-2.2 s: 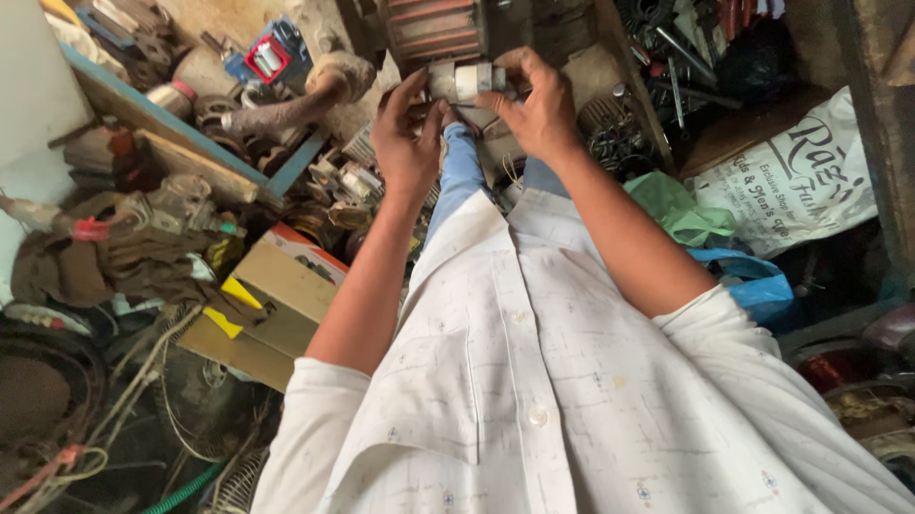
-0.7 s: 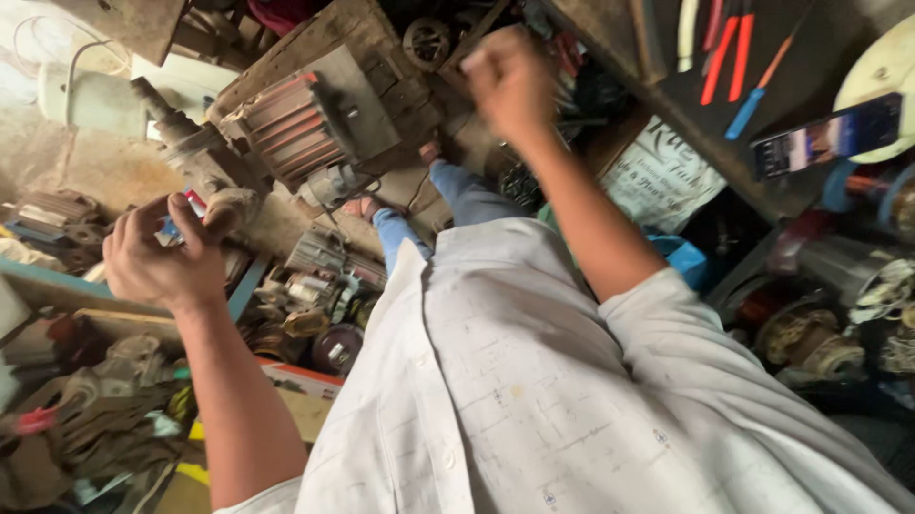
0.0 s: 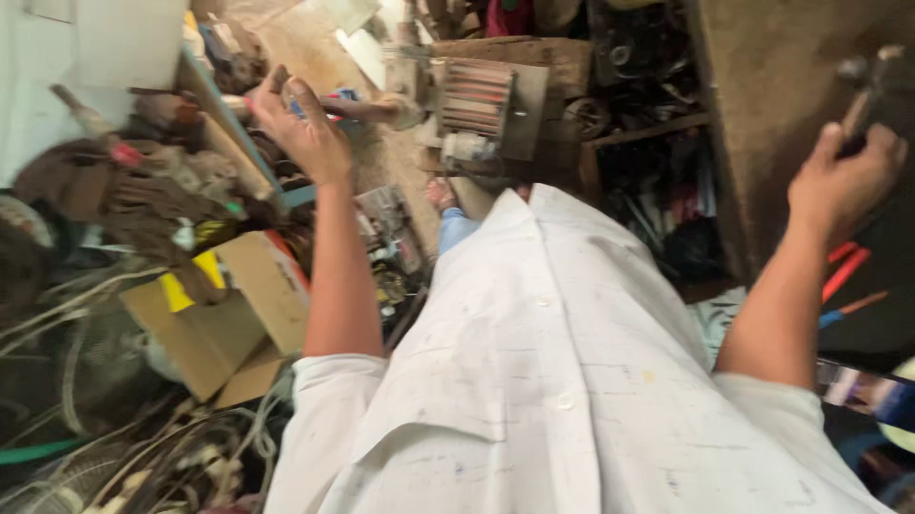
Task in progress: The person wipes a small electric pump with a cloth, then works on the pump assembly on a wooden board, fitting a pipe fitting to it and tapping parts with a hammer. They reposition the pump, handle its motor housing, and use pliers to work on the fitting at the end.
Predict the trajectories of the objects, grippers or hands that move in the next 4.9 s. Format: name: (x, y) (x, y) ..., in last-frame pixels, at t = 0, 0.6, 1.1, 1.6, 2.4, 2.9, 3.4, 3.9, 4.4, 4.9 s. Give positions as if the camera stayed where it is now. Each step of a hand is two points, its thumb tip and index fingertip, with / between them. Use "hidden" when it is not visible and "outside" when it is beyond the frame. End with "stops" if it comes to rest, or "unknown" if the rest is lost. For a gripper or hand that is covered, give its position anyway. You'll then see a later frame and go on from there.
wooden-handled hammer: (863, 100) (865, 89) (886, 36) stops
left hand: (296, 79)/(279, 68) (338, 109)/(319, 91) (340, 97)/(324, 83) (348, 94)/(324, 77) (367, 80)/(322, 56) (376, 80)/(346, 64) stops
right hand: (821, 138)/(849, 128) (840, 107)/(850, 111) (772, 142)/(782, 143) (494, 130)/(497, 124) (492, 136)/(492, 131) (494, 120)/(502, 126) (582, 79)/(583, 73) outside (602, 58)/(599, 63) (489, 117)/(491, 116)

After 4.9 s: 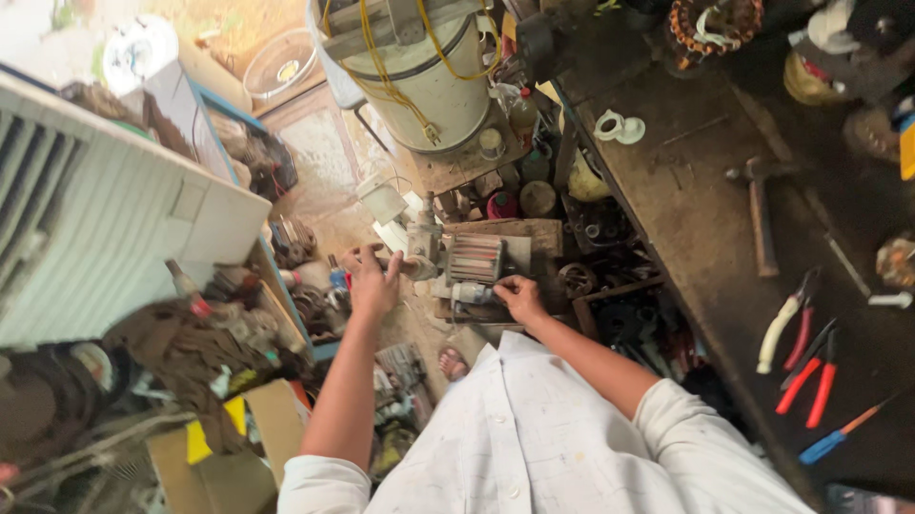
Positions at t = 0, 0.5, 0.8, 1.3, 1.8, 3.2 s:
left hand: (398, 255)/(375, 245) (406, 255)/(377, 247) (410, 257)/(379, 249) (409, 258)/(377, 249) (408, 257)/(376, 249) (382, 262)/(353, 258)
right hand: (486, 279)/(488, 279) (493, 281)/(497, 279) (495, 280)/(496, 280) (499, 262)/(502, 288) (499, 273)/(497, 289) (535, 285)/(535, 295)

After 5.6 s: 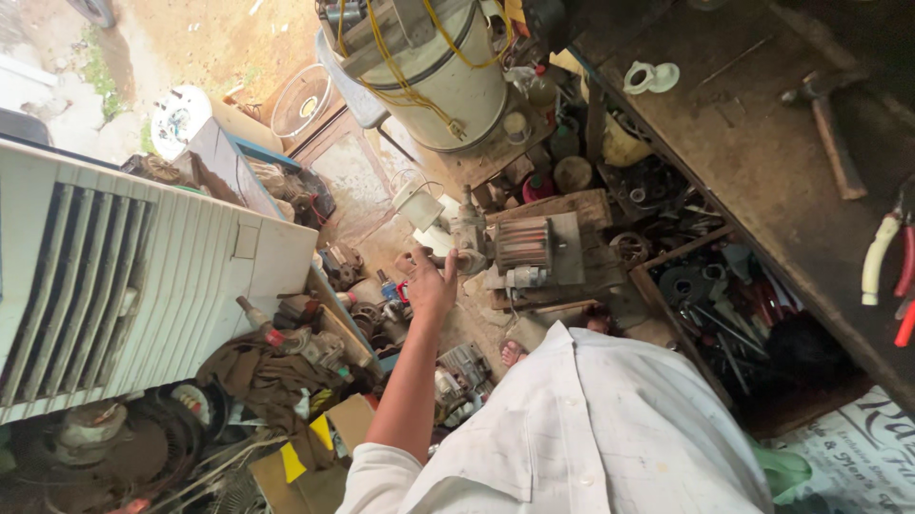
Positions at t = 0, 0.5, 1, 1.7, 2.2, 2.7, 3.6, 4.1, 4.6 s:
left hand: (454, 253)/(425, 249) (453, 253)/(425, 250) (441, 258)/(402, 246) (427, 256)/(395, 257) (425, 257)/(397, 257) (424, 256)/(397, 260) (426, 262)/(404, 264) (421, 265)/(397, 269) (442, 267)/(418, 247)

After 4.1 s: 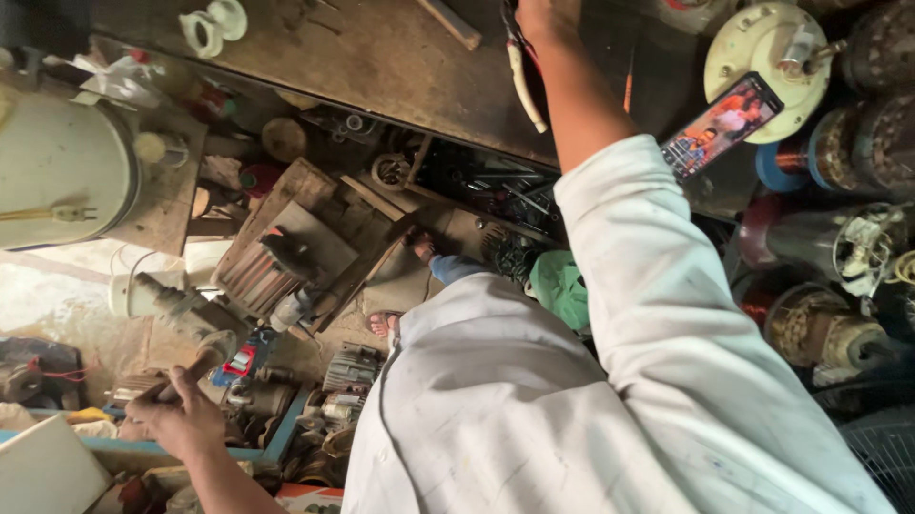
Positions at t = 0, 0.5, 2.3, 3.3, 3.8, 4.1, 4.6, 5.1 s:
electric pump with red finned motor and rusty pipe: (259, 277) (256, 274) (256, 274) (256, 274) (256, 274) (256, 274) (254, 263) (263, 258)
thin metal rod: hidden hidden (351, 284) (334, 320) (364, 280) (418, 201) (388, 193) (387, 214)
left hand: (179, 368)/(158, 392) (191, 363)/(136, 374) (289, 335)/(272, 295) (295, 374)/(299, 353) (262, 383)/(234, 349) (162, 313)/(149, 324) (189, 305)/(195, 324) (249, 283)/(209, 305)

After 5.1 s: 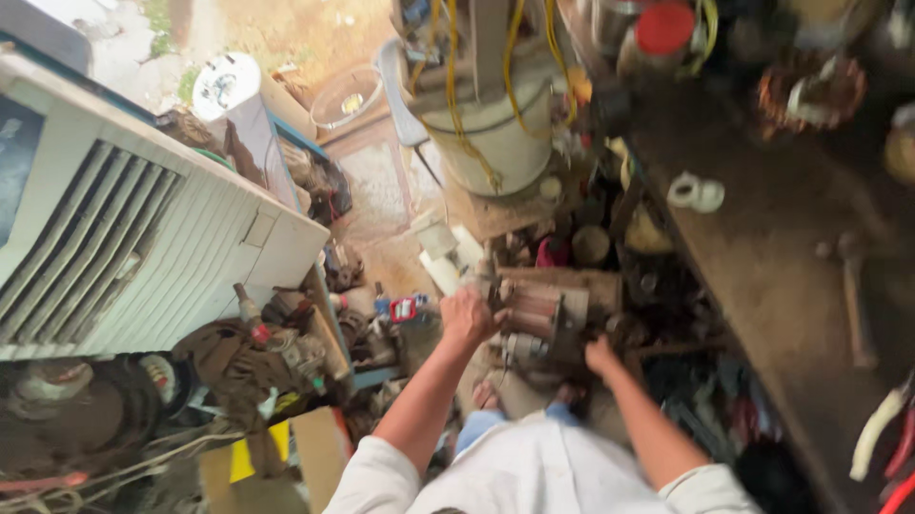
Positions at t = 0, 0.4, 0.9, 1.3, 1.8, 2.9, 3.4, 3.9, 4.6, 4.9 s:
electric pump with red finned motor and rusty pipe: (529, 310) (512, 314) (481, 315) (475, 314) (474, 315) (484, 315) (487, 315) (482, 317) (479, 316) (472, 314)
thin metal rod: (616, 375) (609, 381) (556, 337) (543, 333) (535, 331) hidden hidden hidden hidden hidden
left hand: (509, 313)/(476, 297) (474, 338)/(442, 308) (430, 341)/(415, 306) (423, 342)/(410, 302) (421, 341)/(409, 306) (430, 342)/(417, 309) (431, 342)/(417, 305) (425, 346)/(412, 305) (424, 344)/(408, 305) (414, 345)/(395, 313)
right hand: (576, 325)/(580, 309) (609, 362)/(614, 351) (570, 341)/(575, 335) (550, 330)/(555, 328) (546, 333)/(548, 332) (538, 329)/(541, 337) (544, 333)/(546, 334) (537, 342)/(541, 333) (532, 335)/(535, 331) (529, 328)/(527, 325)

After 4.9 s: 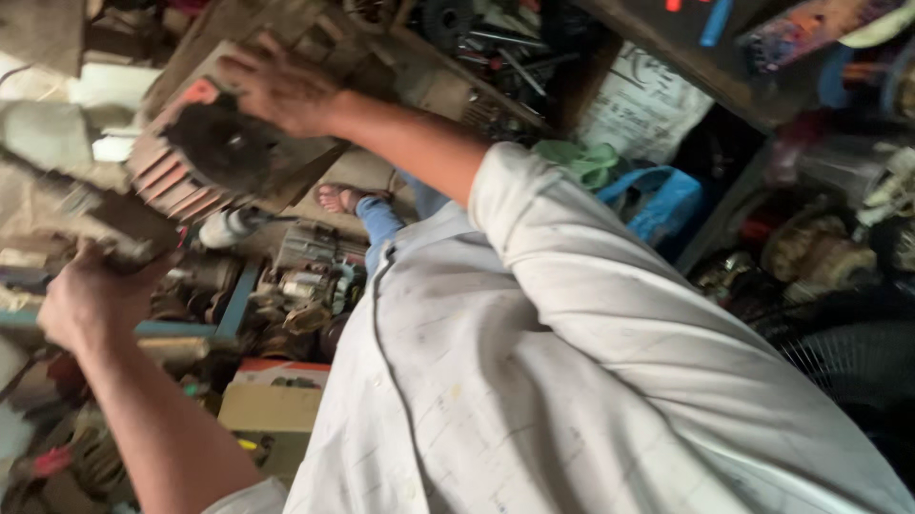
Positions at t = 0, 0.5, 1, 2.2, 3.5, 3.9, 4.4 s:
electric pump with red finned motor and rusty pipe: (183, 164) (179, 167) (179, 167) (178, 163) (199, 149) (191, 137) (182, 159)
left hand: (183, 261)/(116, 258) (178, 266)/(106, 267) (177, 268)/(109, 274) (173, 266)/(106, 261) (192, 246)/(121, 239) (185, 239)/(130, 243) (177, 256)/(110, 247)
right hand: (255, 108)/(251, 107) (249, 121)/(252, 116) (262, 131)/(243, 119) (236, 117)/(237, 116) (283, 105)/(276, 90) (277, 91)/(264, 90) (236, 116)/(231, 105)

